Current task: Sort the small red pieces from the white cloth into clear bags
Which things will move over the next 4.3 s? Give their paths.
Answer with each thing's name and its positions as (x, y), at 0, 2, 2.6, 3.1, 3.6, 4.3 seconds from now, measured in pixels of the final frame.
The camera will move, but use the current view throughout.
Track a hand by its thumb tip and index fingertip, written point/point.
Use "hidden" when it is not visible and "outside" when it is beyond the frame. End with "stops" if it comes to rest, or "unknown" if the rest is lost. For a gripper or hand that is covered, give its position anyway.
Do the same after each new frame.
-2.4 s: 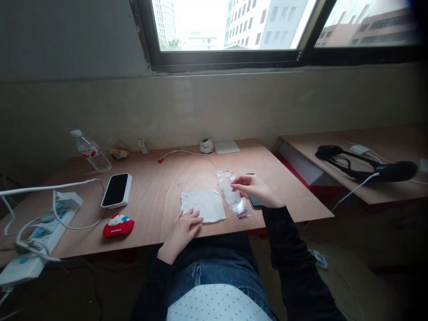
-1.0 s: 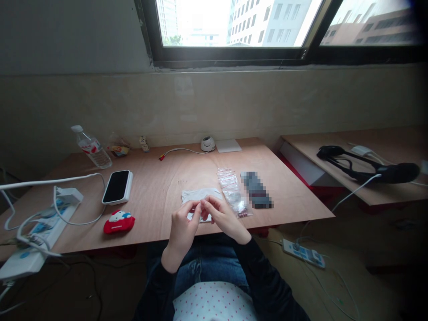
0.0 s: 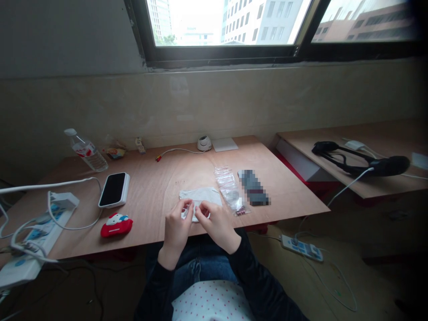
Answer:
small clear zip bag: (194, 212) (200, 208) (203, 204) (204, 201) (191, 197) (189, 204)
left hand: (193, 207)/(193, 205) (203, 216)/(198, 199) (196, 216)/(196, 203) (198, 210)/(197, 197) (190, 202)/(193, 201) (187, 201)/(189, 200)
right hand: (197, 210)/(200, 219) (208, 202)/(206, 202) (201, 208)/(212, 188) (201, 205)/(213, 186) (197, 209)/(198, 202) (196, 220)/(198, 225)

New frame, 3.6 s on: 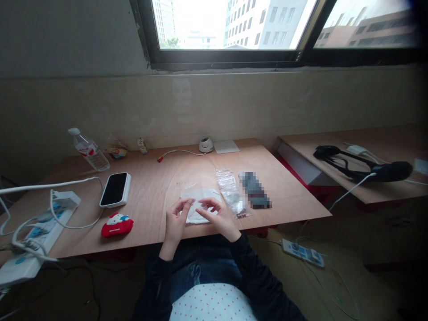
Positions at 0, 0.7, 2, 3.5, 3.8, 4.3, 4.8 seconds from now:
small clear zip bag: (193, 198) (190, 205) (204, 196) (199, 192) (199, 192) (172, 202) (167, 213)
left hand: (191, 203)/(194, 202) (189, 202)/(191, 202) (202, 212)/(206, 221) (202, 212)/(202, 214) (199, 210)/(200, 211) (168, 216)/(169, 217) (166, 234)/(173, 225)
right hand: (198, 210)/(199, 203) (197, 222)/(198, 226) (211, 208)/(218, 221) (207, 210)/(204, 213) (206, 208)/(204, 211) (195, 210)/(191, 212) (171, 240)/(167, 226)

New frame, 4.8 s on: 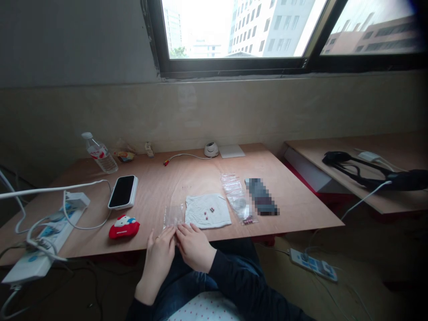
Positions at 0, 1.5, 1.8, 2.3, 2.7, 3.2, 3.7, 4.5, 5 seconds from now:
small clear zip bag: (174, 216) (175, 196) stops
small clear zip bag: (245, 210) (245, 210) (245, 210) (245, 210) (245, 210) (241, 203) (223, 215) (217, 222) (209, 223)
small red pieces: hidden hidden hidden hidden hidden hidden (223, 226) (220, 242) (206, 233)
left hand: (172, 237)/(179, 228) (174, 213)/(176, 208) (174, 213)/(175, 209) (173, 208)/(173, 209) (174, 208)/(173, 206) (178, 210)/(178, 203) (207, 211)/(212, 208) (208, 212)/(212, 219) (207, 212)/(207, 219)
right hand: (178, 243)/(173, 229) (177, 212)/(175, 206) (177, 212)/(175, 206) (202, 198)/(196, 193) (236, 203)/(240, 195) (246, 200)/(243, 194) (224, 200)/(219, 201) (211, 206)/(211, 203) (207, 208)/(212, 223)

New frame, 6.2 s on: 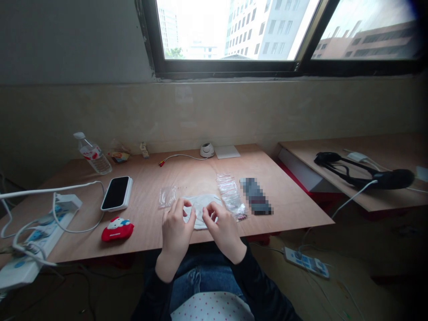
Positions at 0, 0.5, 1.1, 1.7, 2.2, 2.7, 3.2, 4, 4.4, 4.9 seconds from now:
small clear zip bag: (199, 218) (197, 217) (209, 206) (208, 209) (207, 210) (213, 206) (209, 208) (210, 211) (216, 207) (211, 210)
left hand: (193, 211)/(193, 212) (193, 214)/(195, 206) (196, 214)/(201, 209) (193, 219)/(199, 223) (193, 216)/(199, 220) (195, 216)/(204, 218) (183, 208)/(185, 203) (194, 210)/(194, 204) (203, 216)/(202, 207) (205, 217)/(203, 207)
right hand: (206, 211)/(207, 219) (199, 216)/(200, 222) (204, 206)/(191, 213) (202, 210)/(193, 214) (202, 211)/(193, 211) (207, 206)/(194, 207) (210, 204)/(206, 203) (212, 205)/(213, 204) (210, 210)/(221, 200) (209, 215)/(216, 200)

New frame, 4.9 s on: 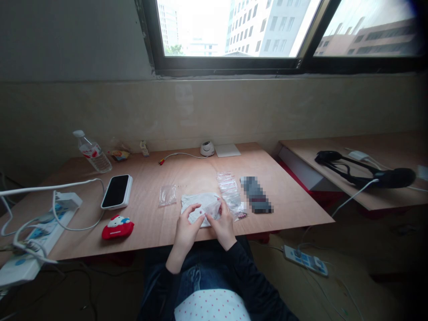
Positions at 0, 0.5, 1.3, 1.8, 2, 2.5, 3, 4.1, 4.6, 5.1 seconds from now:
small clear zip bag: (211, 209) (212, 208) (192, 205) (191, 207) (188, 208) (187, 208) (196, 200) (196, 195) stops
left hand: (205, 216)/(202, 206) (206, 212)/(207, 207) (181, 199)/(183, 199) (177, 198)/(178, 198) (175, 198)/(176, 198) (174, 202)/(176, 199) (187, 204)/(189, 205) (194, 210)/(191, 221) (197, 211)/(198, 216) (197, 212)/(198, 215)
right hand: (209, 213)/(216, 198) (209, 212)/(217, 198) (207, 209)/(206, 212) (202, 214)/(201, 215) (199, 219)/(199, 224) (198, 225)/(199, 232) (205, 216)/(205, 222) (208, 210)/(208, 213) (206, 211)/(205, 213) (206, 209)/(204, 212)

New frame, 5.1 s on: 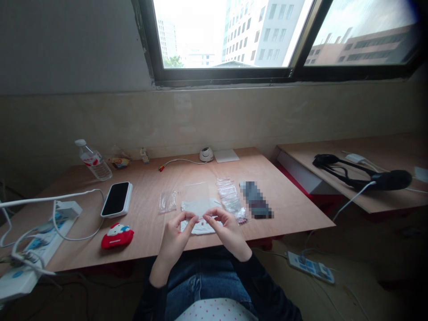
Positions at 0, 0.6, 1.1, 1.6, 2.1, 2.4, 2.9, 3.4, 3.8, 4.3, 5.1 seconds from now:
small clear zip bag: (196, 201) (196, 201) (201, 202) (200, 206) (181, 195) (171, 192) (165, 201) stops
small clear zip bag: hidden hidden hidden hidden hidden (237, 210) (237, 210) (237, 210) (235, 207) (233, 202) (189, 214)
left hand: (197, 218)/(198, 221) (199, 220)/(200, 221) (197, 219)/(200, 223) (194, 220)/(197, 223) (179, 210)/(179, 211) (168, 202)/(166, 203) (159, 207)/(158, 208) (159, 210)/(159, 210) (161, 209)/(160, 206) (180, 208)/(180, 207) (191, 211)/(191, 224)
right hand: (206, 216)/(204, 219) (204, 217)/(202, 220) (203, 220)/(200, 221) (202, 219)/(196, 220) (184, 209)/(187, 210) (177, 200)/(180, 202) (171, 206)/(174, 200) (173, 210)/(173, 204) (220, 195)/(221, 191) (232, 205)/(230, 205) (197, 222)/(190, 219)

